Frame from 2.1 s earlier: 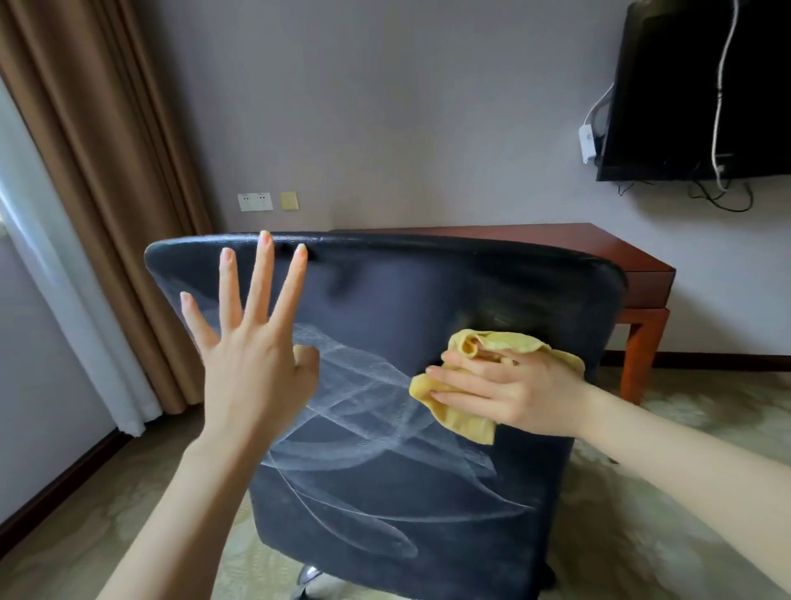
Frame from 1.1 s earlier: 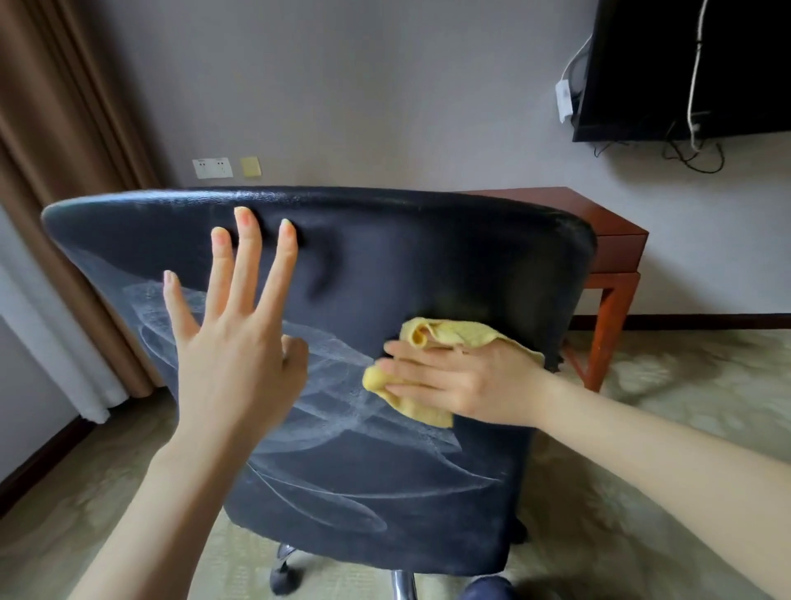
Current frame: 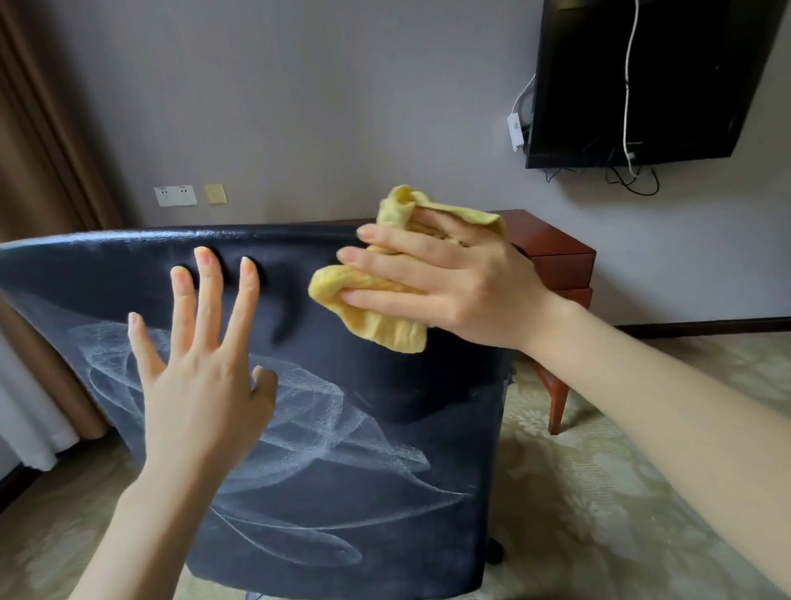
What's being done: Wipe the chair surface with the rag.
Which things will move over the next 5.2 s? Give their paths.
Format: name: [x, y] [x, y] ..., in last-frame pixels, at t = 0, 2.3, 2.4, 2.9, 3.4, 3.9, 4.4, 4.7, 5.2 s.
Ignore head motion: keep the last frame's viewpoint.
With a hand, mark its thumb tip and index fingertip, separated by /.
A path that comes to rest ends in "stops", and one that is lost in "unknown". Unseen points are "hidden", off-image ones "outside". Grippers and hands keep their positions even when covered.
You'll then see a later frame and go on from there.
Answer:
yellow rag: [398, 266] [348, 310] [341, 329] [433, 394] [456, 294] [461, 421] [360, 319] [275, 330] [403, 414]
left hand: [254, 376]/[246, 262] [203, 389]/[209, 285] [206, 391]/[210, 290] [316, 445]/[344, 354] [322, 433]/[342, 343] [330, 426]/[351, 341] [288, 447]/[288, 363] [222, 486]/[202, 400] [285, 436]/[292, 352]
right hand: [385, 269]/[344, 273] [341, 333]/[300, 321] [341, 345]/[295, 332] [425, 405]/[407, 406] [435, 314]/[416, 310] [440, 430]/[434, 438] [348, 329]/[340, 334] [253, 332]/[254, 344] [380, 434]/[381, 439]

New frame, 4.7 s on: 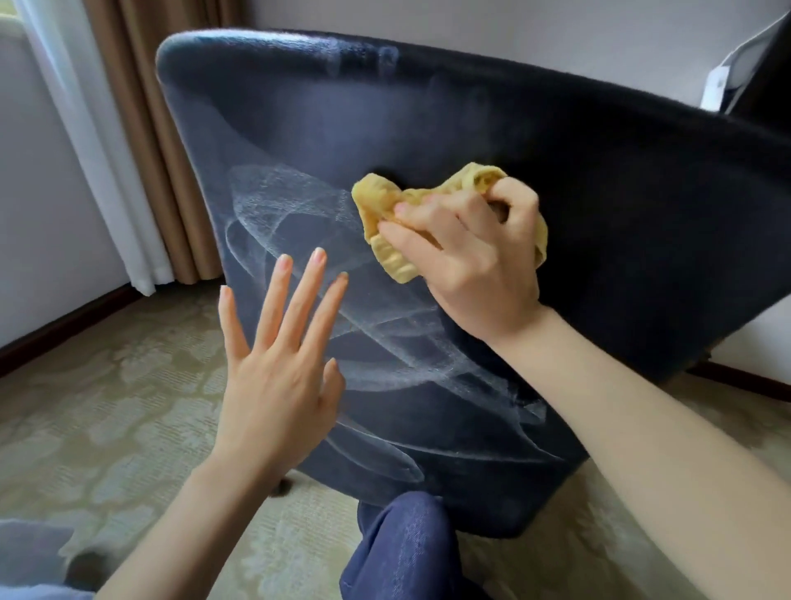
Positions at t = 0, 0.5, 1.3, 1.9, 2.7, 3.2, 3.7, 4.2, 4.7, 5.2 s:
yellow rag: [435, 216] [515, 362] [369, 159] [425, 296] [284, 194] [422, 313] [346, 126] [268, 229] [423, 279] [222, 159]
left hand: [323, 361]/[333, 268] [397, 337]/[442, 249] [350, 396]/[383, 309] [267, 212]/[213, 58] [188, 152]/[218, 22] [178, 186]/[191, 29] [178, 209]/[194, 28] [206, 335]/[201, 221] [238, 361]/[224, 246] [247, 362]/[233, 250]
right hand: [413, 210]/[405, 226] [482, 373]/[479, 379] [336, 140]/[344, 175] [407, 306]/[405, 315] [256, 181]/[279, 220] [401, 309]/[399, 324] [337, 104]/[325, 128] [248, 227]/[242, 239] [425, 285]/[399, 290] [210, 164]/[217, 174]

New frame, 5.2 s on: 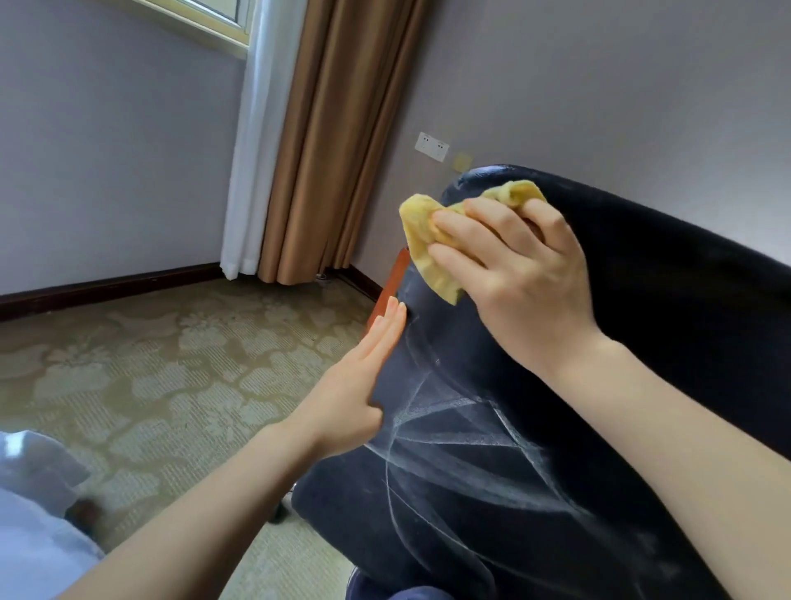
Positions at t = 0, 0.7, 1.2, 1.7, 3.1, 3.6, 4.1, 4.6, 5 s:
yellow rag: [457, 235] [428, 369] [535, 397] [455, 305] [461, 364] [528, 500] [584, 350] [516, 406] [574, 539]
left hand: [364, 397]/[406, 299] [343, 395]/[387, 330] [347, 408]/[396, 318] [347, 407]/[378, 316] [392, 401]/[415, 320] [433, 437]/[459, 349] [440, 440]/[463, 351] [425, 425]/[452, 341] [439, 448]/[478, 367]
right hand: [451, 238]/[441, 242] [430, 380]/[409, 371] [551, 392]/[523, 393] [438, 312]/[431, 327] [455, 374]/[433, 366] [538, 524]/[510, 504] [589, 360]/[558, 358] [507, 414]/[489, 405] [580, 563]/[557, 547]

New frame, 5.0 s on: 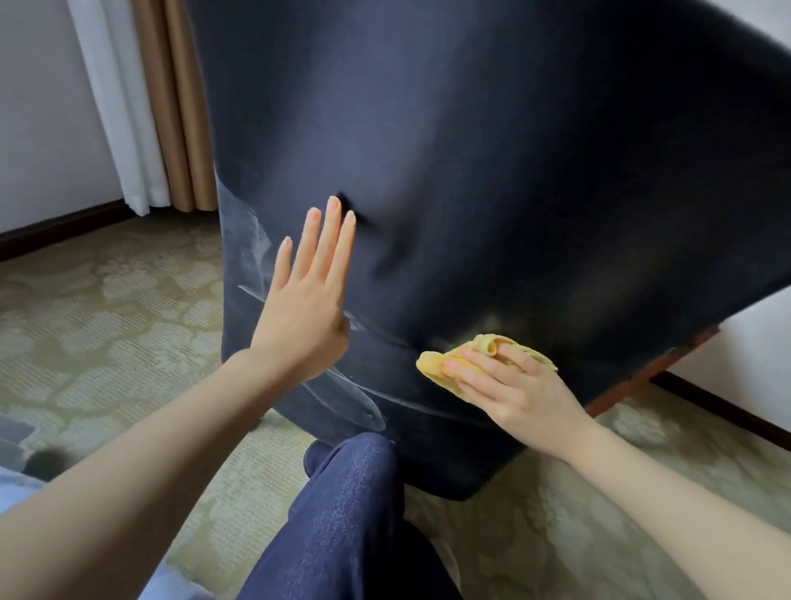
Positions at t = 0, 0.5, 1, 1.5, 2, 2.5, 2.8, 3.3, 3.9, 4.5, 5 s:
yellow rag: [476, 365] [502, 250] [426, 303] [525, 382] [523, 267] [461, 367] [531, 409] [599, 307] [524, 416] [538, 455] [478, 448]
left hand: [328, 308]/[342, 212] [350, 321]/[374, 226] [341, 310]/[364, 221] [342, 314]/[356, 222] [340, 311]/[353, 220] [385, 346]/[435, 262] [409, 368]/[486, 307] [405, 366]/[480, 299] [409, 364]/[478, 300] [495, 462]/[484, 375] [495, 383]/[495, 399]
right hand: [481, 383]/[461, 375] [504, 260]/[484, 263] [424, 317]/[402, 309] [537, 390]/[509, 381] [514, 278]/[504, 283] [454, 380]/[433, 361] [541, 427]/[518, 423] [596, 315]/[581, 316] [528, 421]/[505, 415] [546, 471]/[527, 472] [503, 494]/[491, 441]

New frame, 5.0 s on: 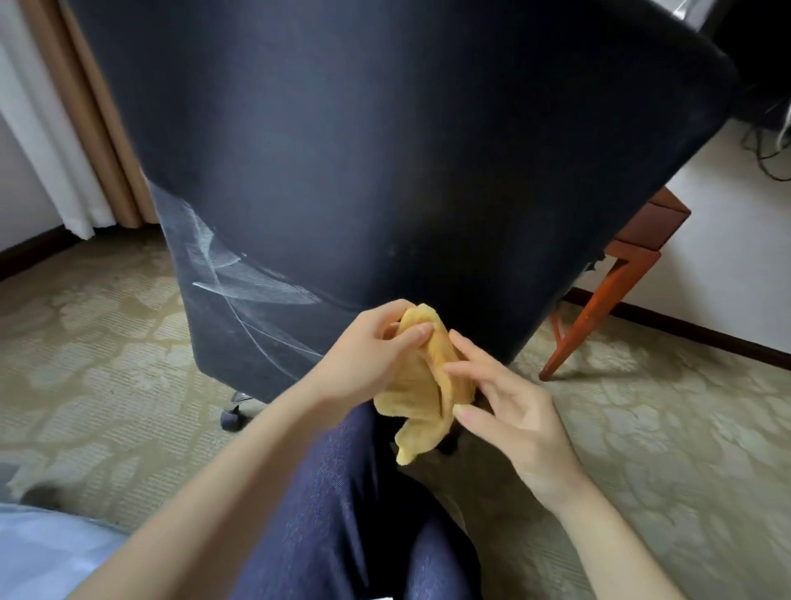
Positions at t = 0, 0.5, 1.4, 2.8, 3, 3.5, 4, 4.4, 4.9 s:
yellow rag: [423, 377] [399, 386] [259, 208] [146, 126] [179, 178] [257, 291] [278, 209] [174, 203] [245, 306]
left hand: [431, 319]/[435, 334] [403, 324]/[399, 338] [218, 313]/[225, 306] [187, 305]/[152, 226] [191, 314]/[148, 238] [177, 313]/[154, 224] [154, 295]/[152, 197] [121, 328]/[89, 241] [158, 307]/[145, 217]
right hand: [446, 409]/[431, 367] [420, 367]/[414, 349] [251, 221]/[228, 215] [117, 134]/[119, 144] [145, 197]/[138, 197] [252, 295]/[244, 304] [269, 207]/[262, 220] [151, 217]/[149, 218] [253, 335]/[236, 328]

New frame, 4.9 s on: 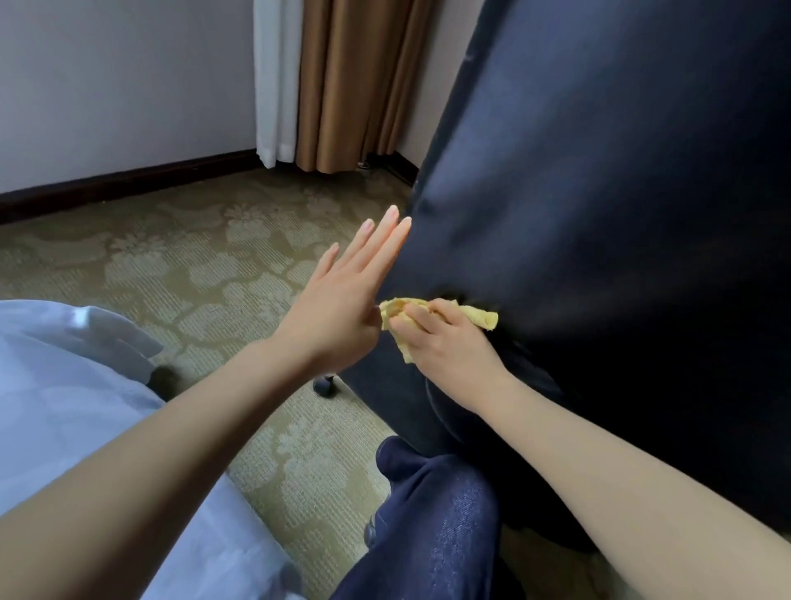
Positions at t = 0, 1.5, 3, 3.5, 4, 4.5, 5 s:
yellow rag: [426, 322] [545, 419] [533, 460] [513, 505] [507, 465] [611, 505] [582, 537]
left hand: [370, 305]/[408, 213] [427, 340]/[447, 247] [469, 344]/[522, 369] [520, 324]/[550, 372] [441, 310]/[453, 324] [603, 502]/[606, 412] [651, 486]/[651, 440]
right hand: [423, 355]/[409, 340] [542, 448]/[524, 435] [633, 464]/[649, 404] [588, 481]/[560, 447] [595, 493]/[634, 355] [637, 471]/[686, 345] [644, 500]/[595, 442]

